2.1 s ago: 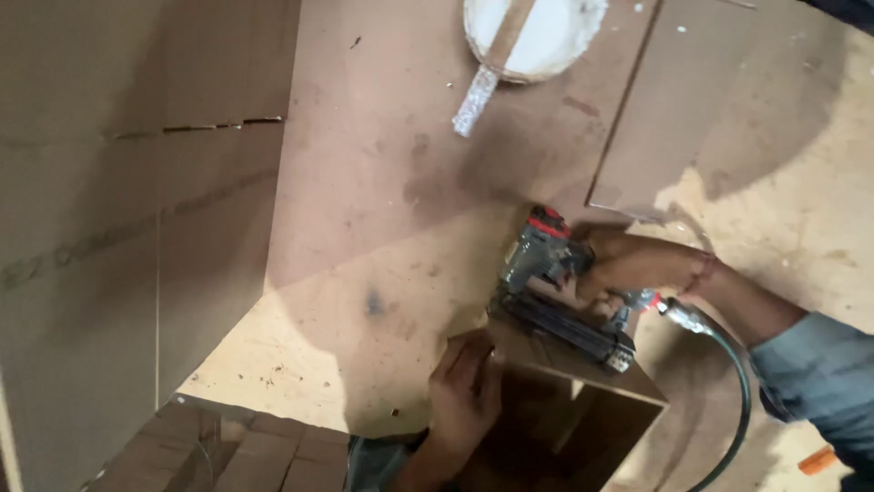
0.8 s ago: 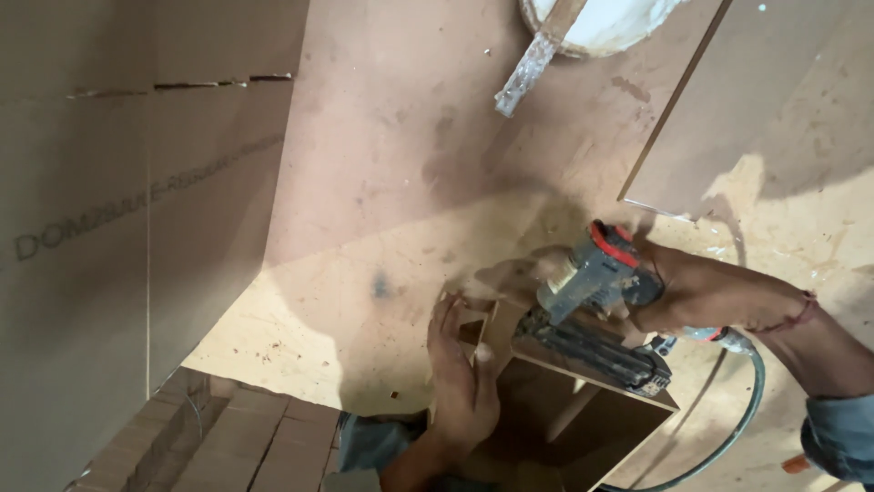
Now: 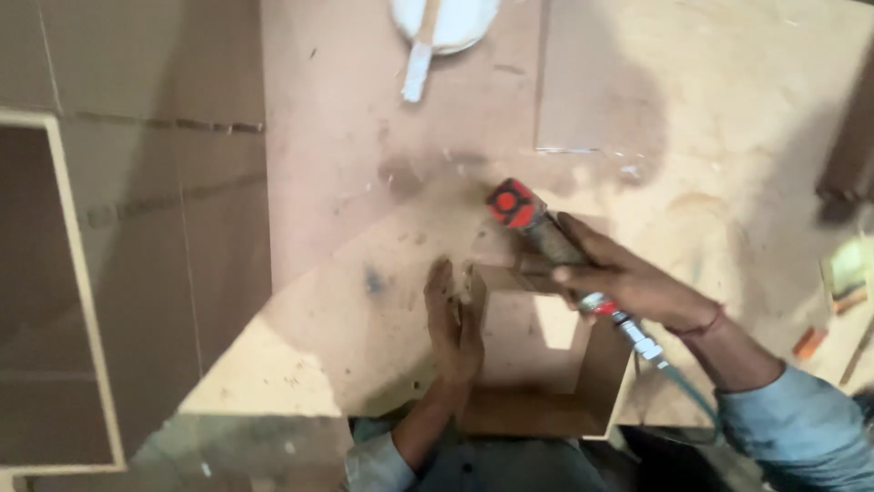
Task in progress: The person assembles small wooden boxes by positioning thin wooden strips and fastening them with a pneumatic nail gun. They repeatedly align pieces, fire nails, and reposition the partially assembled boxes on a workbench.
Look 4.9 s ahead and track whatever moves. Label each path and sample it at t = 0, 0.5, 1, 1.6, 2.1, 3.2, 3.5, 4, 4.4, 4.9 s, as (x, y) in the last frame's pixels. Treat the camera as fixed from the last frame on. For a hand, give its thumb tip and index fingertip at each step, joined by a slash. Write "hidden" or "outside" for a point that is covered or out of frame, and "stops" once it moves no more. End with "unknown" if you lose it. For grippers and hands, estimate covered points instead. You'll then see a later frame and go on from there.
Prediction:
red and grey pneumatic nail gun: (541, 235) (444, 320) (434, 297) (441, 294) (439, 294) (449, 329) (545, 437) (560, 464) (550, 470) (558, 412)
small open wooden box frame: (544, 355) (576, 405) (576, 405) (576, 405) (576, 405) (576, 405) (576, 405) (702, 376) (733, 399) (741, 389)
left hand: (465, 298)/(441, 265) (390, 294)/(375, 253) (393, 271)/(415, 262) (391, 264)/(417, 263) (391, 262)/(419, 262) (416, 309)/(421, 281) (469, 356)/(491, 318) (538, 357)/(575, 341) (571, 371)/(598, 363) (599, 358)/(615, 361)
right hand: (555, 276)/(540, 221) (396, 352)/(460, 316) (387, 323)/(448, 300) (386, 321)/(448, 302) (385, 323)/(450, 303) (406, 409)/(490, 359) outside/(580, 454) outside/(586, 483) (534, 486)/(547, 477) (551, 416)/(554, 403)

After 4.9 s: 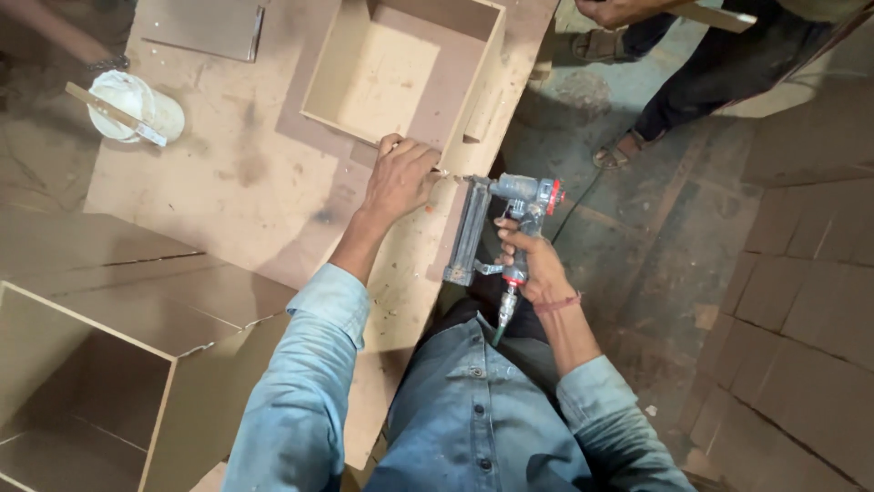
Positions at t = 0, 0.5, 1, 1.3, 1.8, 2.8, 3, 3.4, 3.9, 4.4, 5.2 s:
red and grey pneumatic nail gun: (508, 221) (504, 215) (501, 220) (501, 219) (503, 215) (507, 218) (511, 219) (509, 227) (466, 248) (466, 243) (465, 234)
small open wooden box frame: (403, 71) (411, 64) (426, 51) (426, 47) (427, 42) (427, 46) (430, 52) (410, 81) (375, 109) stops
left hand: (435, 176)/(437, 162) (441, 168)/(455, 119) (444, 170)/(472, 131) (443, 167)/(473, 129) (442, 164)/(471, 124) (451, 154)/(468, 130) (453, 155)/(470, 132) (440, 175)/(453, 153) (446, 241)/(431, 229) (437, 233)/(427, 225) (437, 228)/(425, 218)
right hand: (504, 233)/(500, 223) (499, 234)/(494, 220) (501, 239)/(494, 223) (498, 238)/(493, 222) (502, 239)/(495, 221) (500, 242)/(493, 222) (504, 244)/(496, 224) (511, 250)/(496, 226) (447, 298)/(469, 248) (447, 291)/(465, 241) (448, 286)/(466, 237)

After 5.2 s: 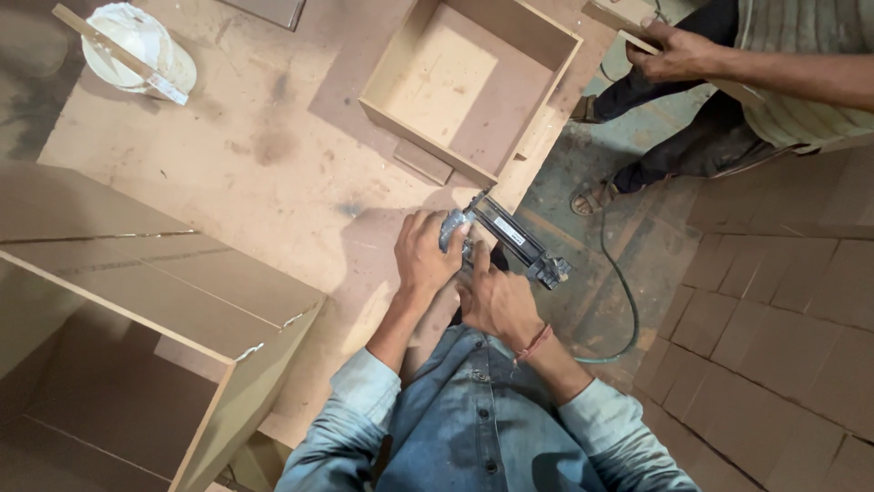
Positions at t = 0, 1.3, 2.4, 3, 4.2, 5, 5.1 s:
red and grey pneumatic nail gun: (489, 236) (472, 254) (587, 142) (582, 107) (577, 99) (574, 87) (575, 85)
left hand: (463, 225)/(450, 214) (462, 185)/(468, 174) (485, 109)/(496, 96) (537, 83)/(535, 89) (541, 80)/(541, 85) (575, 42)/(560, 71) (575, 43)/(558, 78)
right hand: (461, 287)/(486, 239) (473, 287)/(507, 240) (614, 146)/(581, 167) (605, 102)/(569, 134) (593, 90)/(568, 120) (594, 80)/(567, 105) (592, 79)/(567, 106)

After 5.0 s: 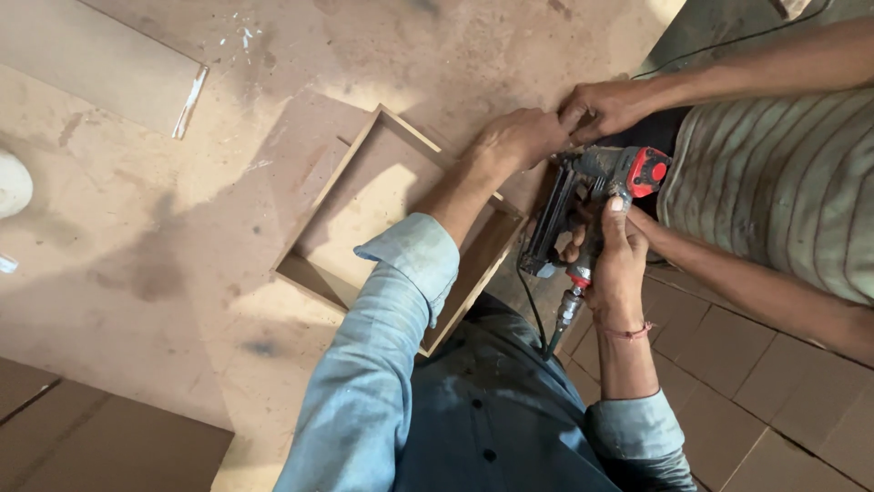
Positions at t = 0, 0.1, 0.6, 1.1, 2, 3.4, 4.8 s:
red and grey pneumatic nail gun: (594, 200) (595, 197) (610, 196) (601, 199) (638, 199) (619, 206) (472, 213)
left hand: (575, 119)/(551, 135) (576, 119)/(548, 141) (572, 110)/(539, 160) (547, 125)/(549, 113) (565, 146)/(545, 149) (549, 139)/(543, 142) (299, 272)/(299, 257)
right hand: (618, 202)/(583, 213) (616, 200)/(582, 213) (632, 197)/(599, 216) (619, 200)/(587, 218) (669, 204)/(626, 220) (640, 208)/(612, 228) (458, 244)/(480, 201)

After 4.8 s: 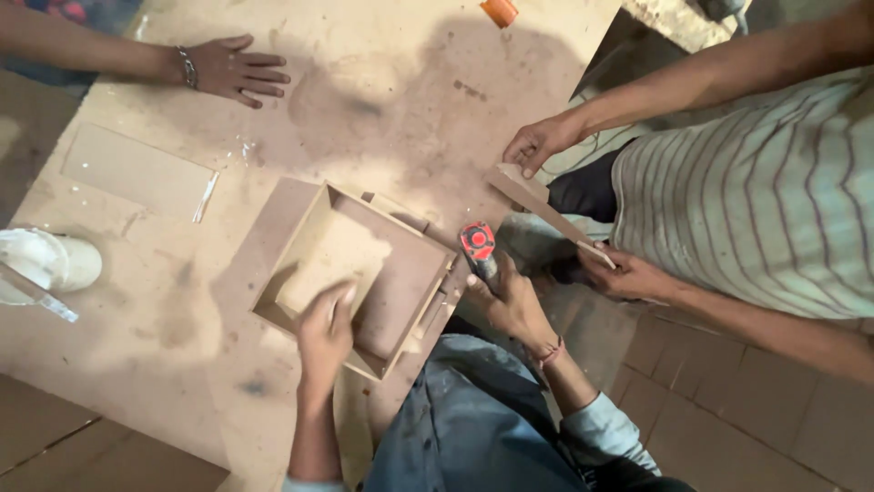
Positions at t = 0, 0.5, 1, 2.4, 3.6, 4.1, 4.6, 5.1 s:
red and grey pneumatic nail gun: (482, 256) (484, 248) (487, 226) (500, 251) (506, 256) (502, 251) (509, 259) (512, 257)
left hand: (347, 293)/(348, 283) (316, 449)/(320, 447) (364, 441)/(363, 437) (352, 448)/(347, 442) (323, 421)/(322, 412) stops
right hand: (470, 278)/(491, 248) (474, 271)/(494, 249) (476, 255)/(492, 241) (498, 282)/(506, 260) (504, 286)/(512, 270) (499, 281)/(509, 262) (502, 285)/(513, 263) (504, 284)/(513, 273)

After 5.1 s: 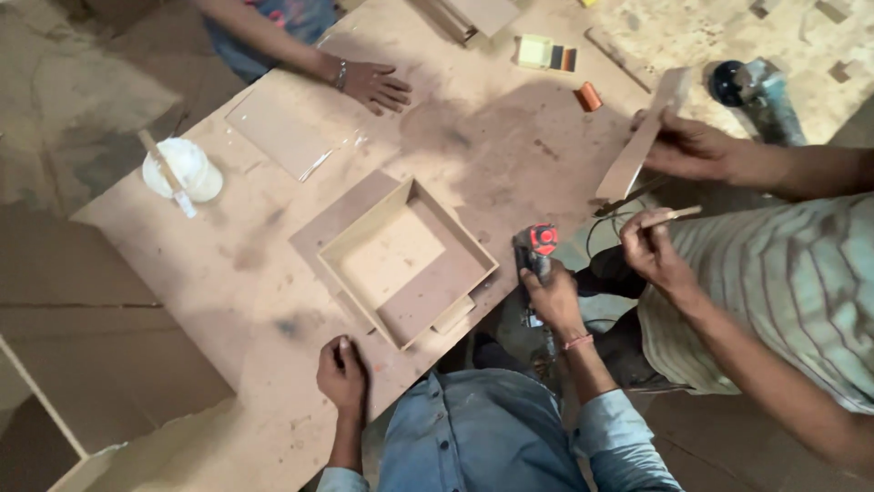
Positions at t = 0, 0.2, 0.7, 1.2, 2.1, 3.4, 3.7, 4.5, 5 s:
red and grey pneumatic nail gun: (537, 251) (540, 259) (520, 278) (488, 275) (492, 329) (551, 342) (552, 341) (586, 286) (581, 280)
left hand: (344, 339)/(344, 338) (350, 336)/(343, 333) (377, 339)/(359, 330) (321, 336)/(331, 334) (323, 332)/(334, 334) (335, 338)/(341, 341) (340, 342)/(344, 344) (350, 351)/(353, 352) (357, 353)/(359, 354)
right hand: (524, 271)/(535, 269) (524, 273)/(541, 265) (512, 287)/(514, 294) (483, 303)/(501, 288) (486, 356)/(511, 322) (539, 363)/(559, 343) (540, 364)/(555, 346) (580, 308)/(584, 307) (577, 300)/(584, 306)

